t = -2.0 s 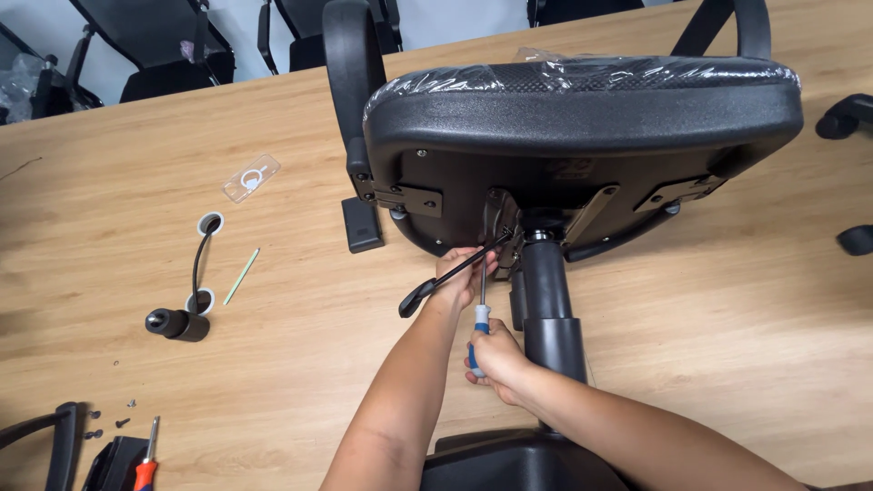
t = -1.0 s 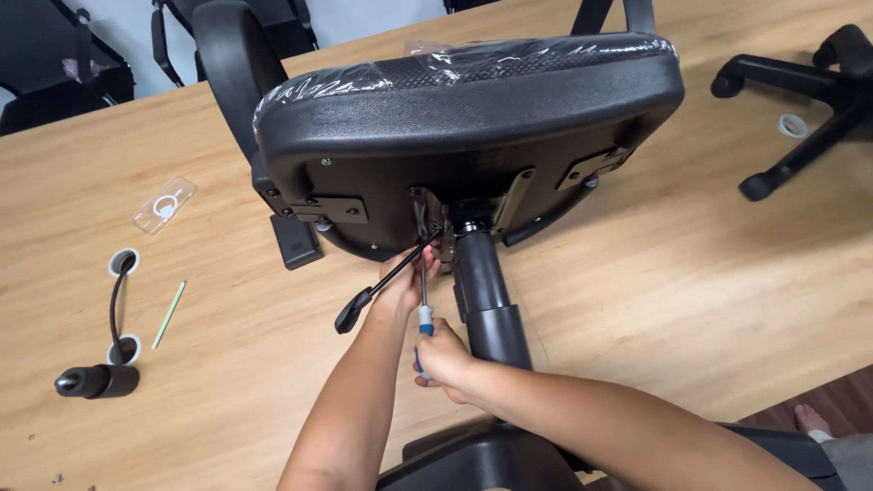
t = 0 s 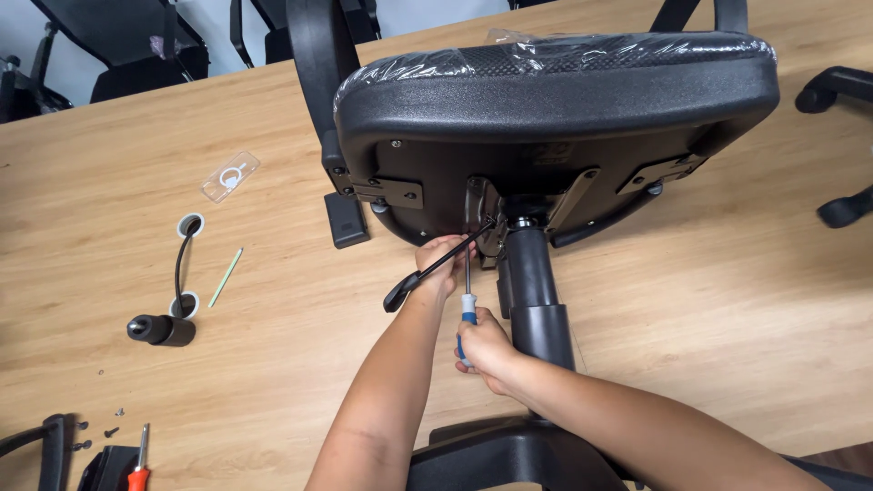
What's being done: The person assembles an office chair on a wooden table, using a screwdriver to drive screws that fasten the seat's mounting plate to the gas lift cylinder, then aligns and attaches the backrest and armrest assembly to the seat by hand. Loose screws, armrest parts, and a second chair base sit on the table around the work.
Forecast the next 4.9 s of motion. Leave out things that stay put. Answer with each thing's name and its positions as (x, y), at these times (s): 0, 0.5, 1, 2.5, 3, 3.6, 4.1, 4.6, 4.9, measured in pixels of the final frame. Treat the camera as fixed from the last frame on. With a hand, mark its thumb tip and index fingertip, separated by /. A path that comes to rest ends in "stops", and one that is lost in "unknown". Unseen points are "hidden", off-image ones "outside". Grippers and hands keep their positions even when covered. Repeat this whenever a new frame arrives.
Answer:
blue and grey screwdriver: (468, 304) (452, 303) (450, 304) (463, 300) stops

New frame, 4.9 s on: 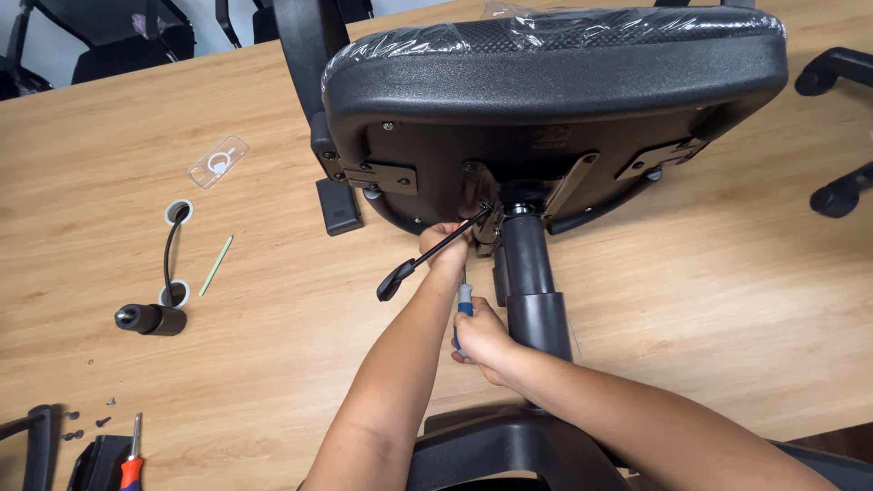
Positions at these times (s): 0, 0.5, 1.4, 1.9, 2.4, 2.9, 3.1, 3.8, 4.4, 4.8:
blue and grey screwdriver: (464, 295) (465, 294) (465, 293) (466, 292) (464, 293) (467, 293) (465, 293) (463, 295) (446, 296) (443, 296)
left hand: (467, 220)/(466, 229) (467, 223)/(458, 222) (459, 223)/(457, 226) (464, 227)/(469, 231) (461, 226)/(469, 232) (463, 232)/(469, 231) (460, 227)/(466, 224) (465, 227)/(473, 233) (455, 226)/(453, 230) (449, 229)/(444, 232)
right hand: (458, 317)/(456, 304) (459, 319)/(461, 302) (458, 319)/(460, 300) (458, 318)/(460, 301) (458, 318)/(459, 303) (457, 317)/(457, 306) (457, 318)/(459, 300) (457, 320)/(458, 304) (441, 317)/(448, 304) (437, 318)/(445, 306)

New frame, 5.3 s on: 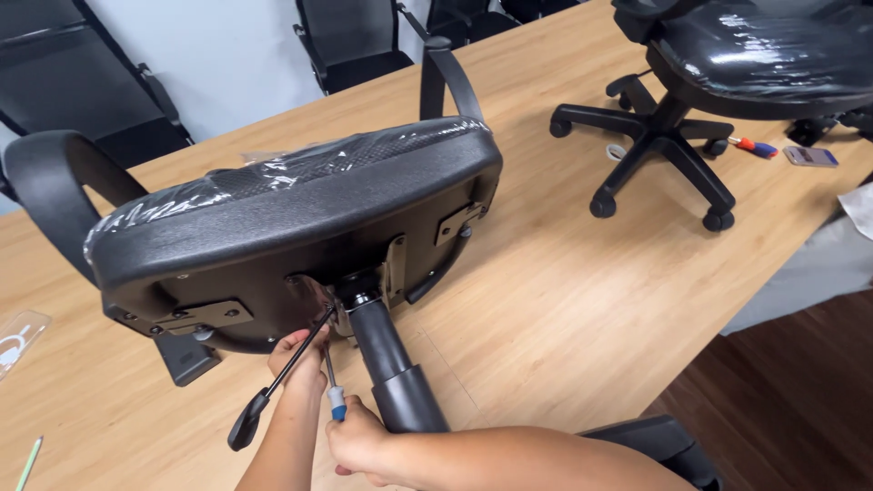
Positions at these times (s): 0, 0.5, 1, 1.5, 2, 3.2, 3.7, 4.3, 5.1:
left hand: (323, 328)/(309, 331) (320, 330)/(319, 330) (324, 326)/(316, 330) (323, 324)/(319, 326) (324, 320)/(323, 322) (318, 325)/(325, 321) (323, 327)/(324, 324) (323, 328)/(326, 323) (329, 314)/(319, 317)

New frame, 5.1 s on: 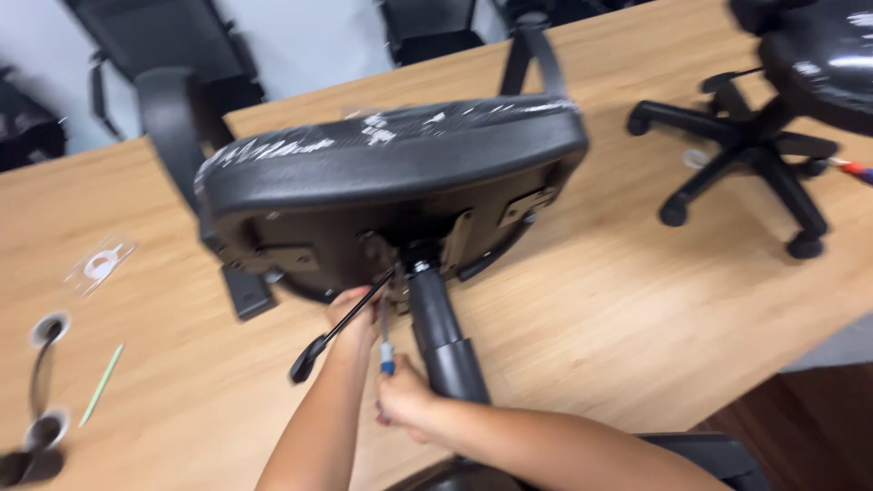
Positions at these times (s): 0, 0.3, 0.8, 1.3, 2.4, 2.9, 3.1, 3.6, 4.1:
left hand: (378, 287)/(369, 288) (380, 294)/(380, 291) (380, 284)/(380, 287) (381, 289)/(389, 289) (382, 288)/(393, 289) (380, 288)/(387, 299) (377, 285)/(390, 292) (380, 286)/(390, 291) (385, 299)/(395, 298)
right hand: (380, 377)/(378, 368) (389, 380)/(388, 363) stops

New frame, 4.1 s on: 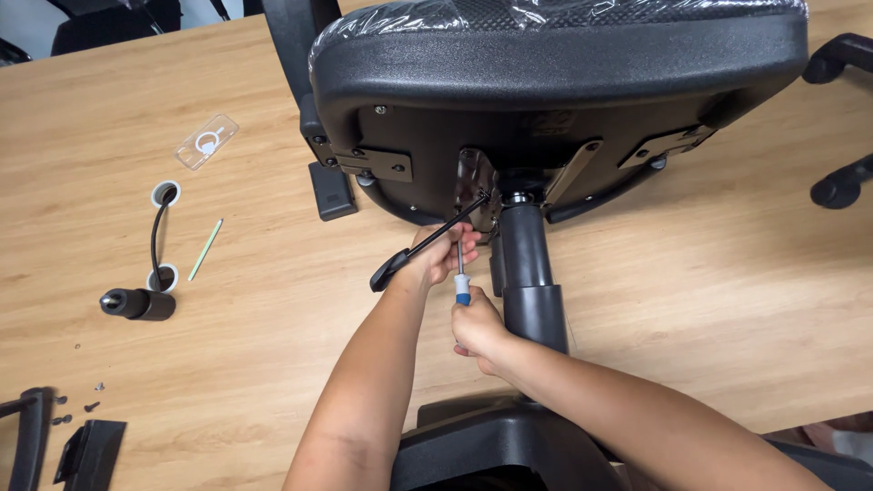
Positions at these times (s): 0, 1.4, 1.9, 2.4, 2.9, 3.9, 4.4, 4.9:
blue and grey screwdriver: (461, 285) (464, 286) (462, 287) (462, 287) (463, 291) (445, 293) stops
left hand: (459, 226)/(469, 228) (461, 223)/(463, 228) (459, 240)/(468, 243) (462, 239)/(467, 243) (457, 243)/(460, 246) (449, 241)/(453, 245) (451, 255)/(457, 259) (447, 254)/(452, 259)
right hand: (457, 310)/(455, 293) (450, 325)/(473, 292) (458, 312)/(461, 298) (447, 323)/(460, 294) (509, 292)/(506, 287) (443, 311)/(434, 319) (451, 314)/(442, 323) (445, 326)/(436, 328)

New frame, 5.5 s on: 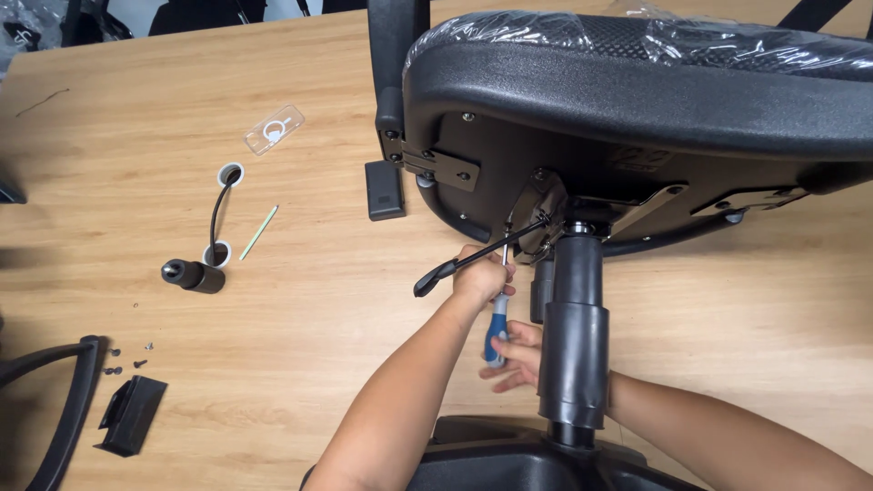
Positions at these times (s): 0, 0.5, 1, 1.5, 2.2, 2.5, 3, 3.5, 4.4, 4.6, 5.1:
blue and grey screwdriver: (501, 304) (501, 304) (500, 302) (498, 302) (499, 303) (496, 301) (499, 301) (504, 302) (501, 302) (508, 303) (491, 280)
left hand: (512, 264)/(508, 272) (512, 263)/(504, 269) (509, 301)/(511, 302) (511, 304)/(508, 298) (506, 308)/(508, 304) (500, 311)/(489, 302) (503, 298)/(503, 296) (509, 298)/(512, 300) (498, 298)/(505, 298) (502, 293)/(519, 307) (497, 286)/(482, 291)
right hand: (493, 335)/(486, 341) (483, 349)/(491, 357) (490, 349)/(479, 343) (486, 349)/(487, 351) (490, 345)/(481, 342) (482, 346)/(480, 349) (497, 341)/(479, 340) (494, 348)/(479, 335) (528, 341)/(500, 337) (563, 338)/(555, 341) (609, 261)/(601, 259)

